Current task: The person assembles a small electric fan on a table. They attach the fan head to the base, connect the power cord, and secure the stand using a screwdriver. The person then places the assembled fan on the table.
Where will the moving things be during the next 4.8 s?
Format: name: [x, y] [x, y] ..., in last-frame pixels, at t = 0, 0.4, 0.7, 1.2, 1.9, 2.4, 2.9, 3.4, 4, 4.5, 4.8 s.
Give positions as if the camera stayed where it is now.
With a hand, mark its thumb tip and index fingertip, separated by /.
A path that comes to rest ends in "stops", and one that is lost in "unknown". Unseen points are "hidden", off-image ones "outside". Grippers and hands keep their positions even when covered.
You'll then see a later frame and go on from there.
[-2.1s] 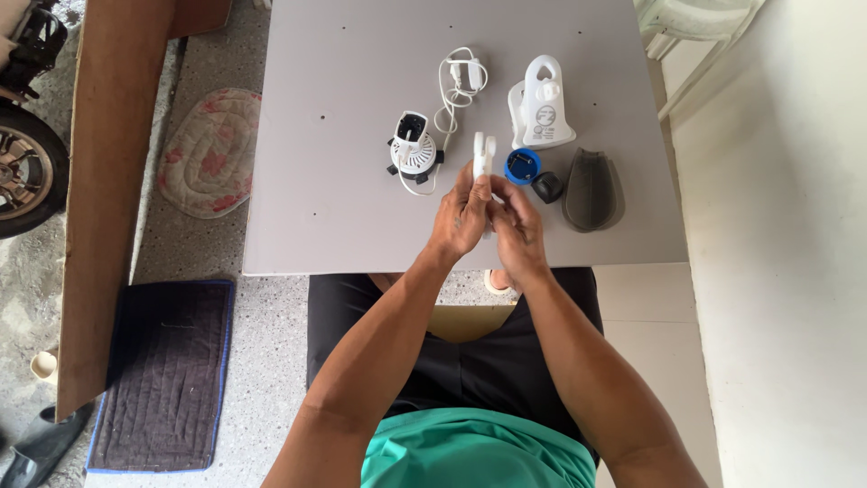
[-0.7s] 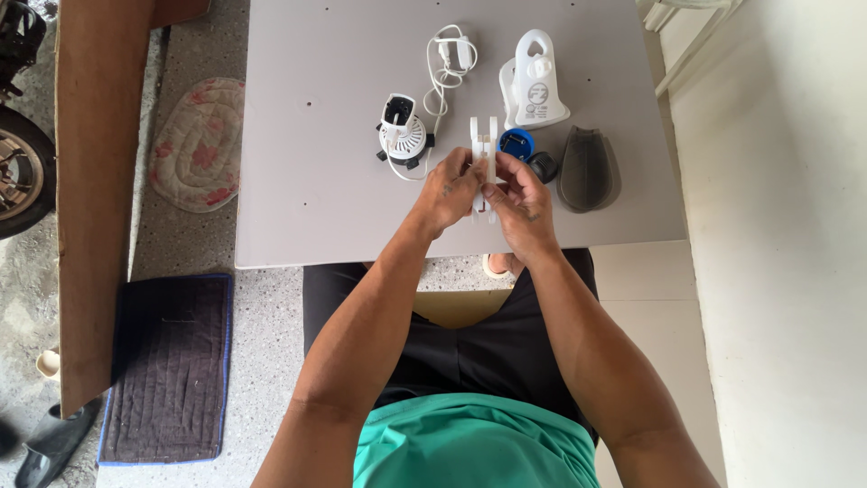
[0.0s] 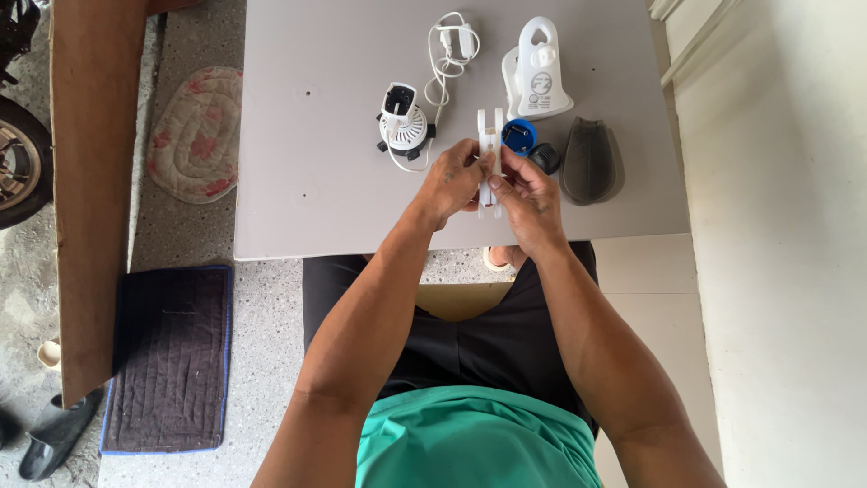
white plastic fan arm: [490, 157] [483, 160] [483, 166] [475, 165] [474, 185] [475, 184] [474, 183] [472, 184] [473, 174] [502, 141] [552, 127]
small metal screw: hidden hidden hidden hidden hidden hidden [514, 113] [490, 164] hidden hidden hidden
left hand: [491, 153]/[491, 160] [486, 156]/[486, 167] [481, 148]/[487, 161] [468, 145]/[475, 162] [471, 163]/[475, 176] [471, 162]/[472, 173] [471, 161]/[471, 172] [467, 163]/[471, 170] [463, 155]/[472, 160] [484, 134]/[489, 136] [517, 116]/[500, 115]
right hand: [490, 180]/[496, 147] [475, 191]/[492, 151] [478, 185]/[483, 167] [476, 184]/[471, 185] [530, 148]/[533, 141] [525, 145]/[525, 138] [518, 123]/[520, 114] [498, 164]/[492, 157] [474, 175]/[474, 185] [501, 153]/[507, 161] [548, 137]/[553, 153]

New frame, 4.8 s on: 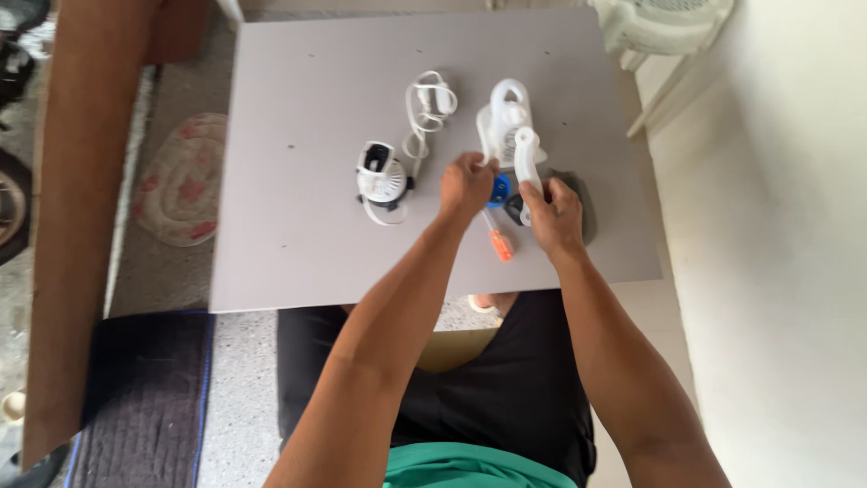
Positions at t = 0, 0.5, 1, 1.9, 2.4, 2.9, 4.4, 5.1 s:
white plastic fan arm: [527, 174] [539, 164] [547, 157] [474, 198] [468, 206] [478, 212] [459, 213] [458, 176]
white fan clamp base: [507, 125] [508, 121] [512, 119] [438, 218] [427, 214] [425, 216] [424, 225] [416, 225]
left hand: [494, 161]/[479, 159] [514, 150]/[476, 122] [530, 134]/[485, 122] [454, 213]/[421, 198] [433, 209]/[406, 162] [435, 207]/[425, 180] [425, 208]/[449, 180] [420, 208]/[414, 180]
right hand: [523, 184]/[529, 198] [536, 174]/[540, 187] [543, 166]/[544, 181] [472, 207]/[478, 214] [466, 219]/[476, 222] [480, 233]/[488, 209] [469, 230]/[471, 209] [478, 199]/[495, 176]

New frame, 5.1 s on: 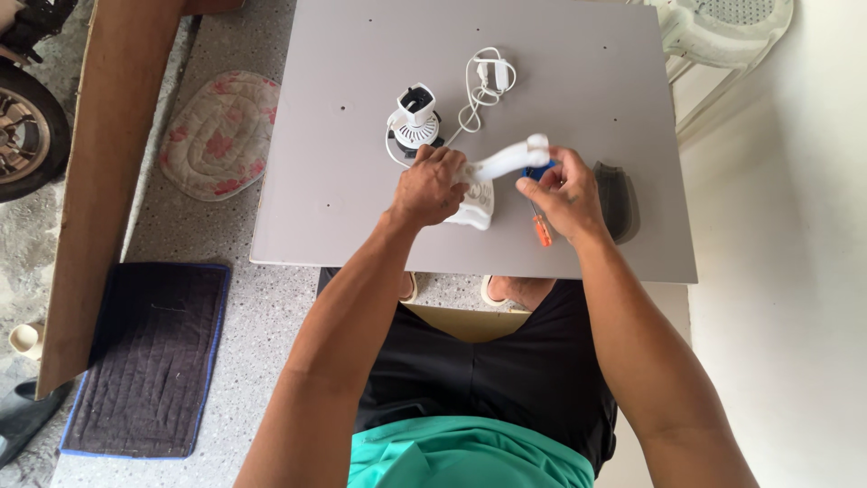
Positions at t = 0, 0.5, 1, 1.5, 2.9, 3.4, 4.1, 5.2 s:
white plastic fan arm: [504, 161] [504, 139] [504, 138] [507, 141] [510, 155] [511, 165] [499, 152] [426, 150]
white fan clamp base: [470, 198] [482, 191] [481, 194] [481, 194] [472, 212] [471, 221] [456, 222] [464, 179]
small metal screw: hidden [502, 200] [488, 186] [485, 189] [479, 195] hidden hidden hidden
left hand: [461, 190]/[459, 161] [477, 192]/[460, 174] [479, 191]/[462, 174] [479, 193]/[462, 174] [475, 199]/[466, 178] [476, 204]/[470, 180] [460, 190]/[460, 162] [455, 170]/[445, 174]
right hand: [521, 186]/[539, 166] [513, 211]/[507, 192] [497, 188]/[501, 184] [498, 187]/[503, 185] [486, 200]/[486, 194] [483, 197]/[486, 188] [469, 190]/[488, 160] [466, 200]/[469, 157]

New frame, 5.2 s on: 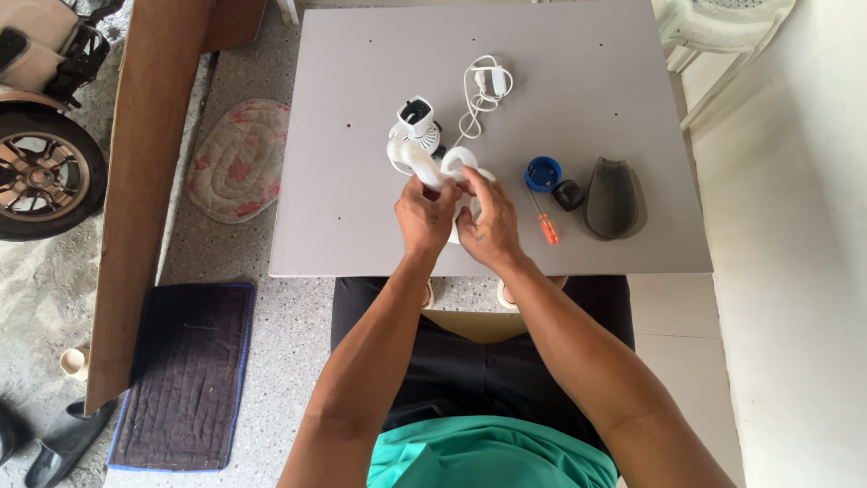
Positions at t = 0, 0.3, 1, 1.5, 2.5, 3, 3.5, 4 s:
white plastic fan arm: [423, 164] [420, 164] [428, 171] [432, 172] [430, 174] [430, 173] [424, 167] [461, 157]
white fan clamp base: [462, 190] [480, 192] [503, 197] [504, 199] [492, 215] [498, 214] [490, 218] [490, 231]
left hand: [452, 181]/[444, 186] [456, 177]/[455, 180] [464, 180]/[467, 181] [465, 180]/[468, 183] [468, 184]/[470, 183] [469, 185]/[470, 182] [467, 192]/[458, 180] [482, 205]/[472, 173]
right hand: [466, 210]/[464, 168] [511, 178]/[513, 158] [556, 178]/[554, 183] [546, 179]/[558, 181] [481, 187]/[480, 188] [484, 183]/[487, 176] [477, 180]/[475, 177] [493, 203]/[489, 192]

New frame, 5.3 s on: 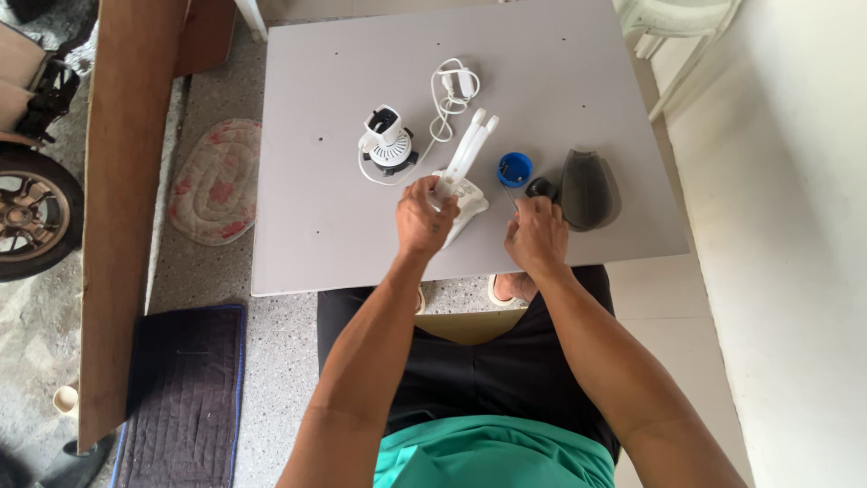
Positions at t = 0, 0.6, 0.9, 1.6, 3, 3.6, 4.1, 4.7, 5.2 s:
orange-handled screwdriver: [518, 217] [488, 212] [490, 211] [491, 214] [486, 209] [489, 205] [494, 200] [489, 206] [496, 202]
right hand: [515, 226]/[518, 207] [504, 228]/[493, 212] [505, 223]/[494, 208] [499, 200]/[496, 211] [488, 208]/[492, 207] [494, 202]/[506, 198] [498, 188]/[498, 188] [495, 208]/[499, 205] [496, 199]/[496, 199]

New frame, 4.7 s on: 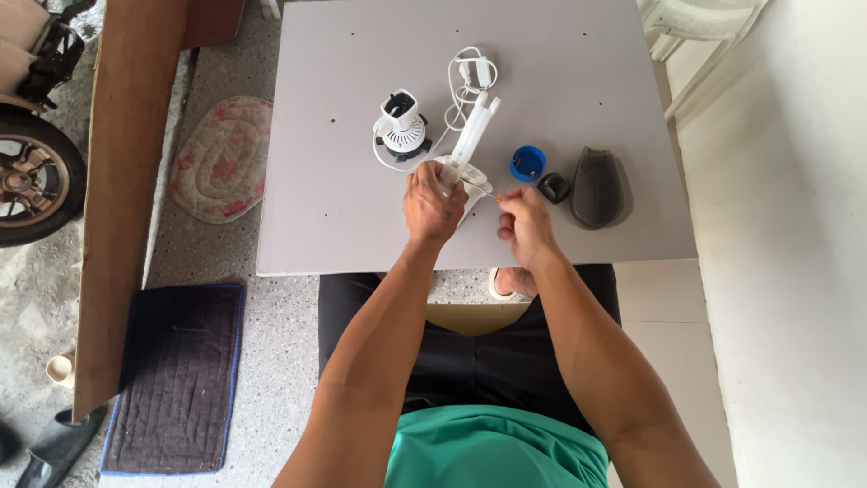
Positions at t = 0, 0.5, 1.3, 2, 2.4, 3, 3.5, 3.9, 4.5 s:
orange-handled screwdriver: [499, 197] [506, 193] [484, 194] [487, 189] [487, 187] [482, 185] stops
right hand: [505, 199]/[509, 196] [507, 190]/[507, 190] [482, 201]/[482, 191] [482, 188]/[479, 193] [483, 187]/[475, 196] [486, 192]/[483, 183] [486, 195]/[474, 180] [483, 192]/[472, 182] [482, 182]/[472, 178]

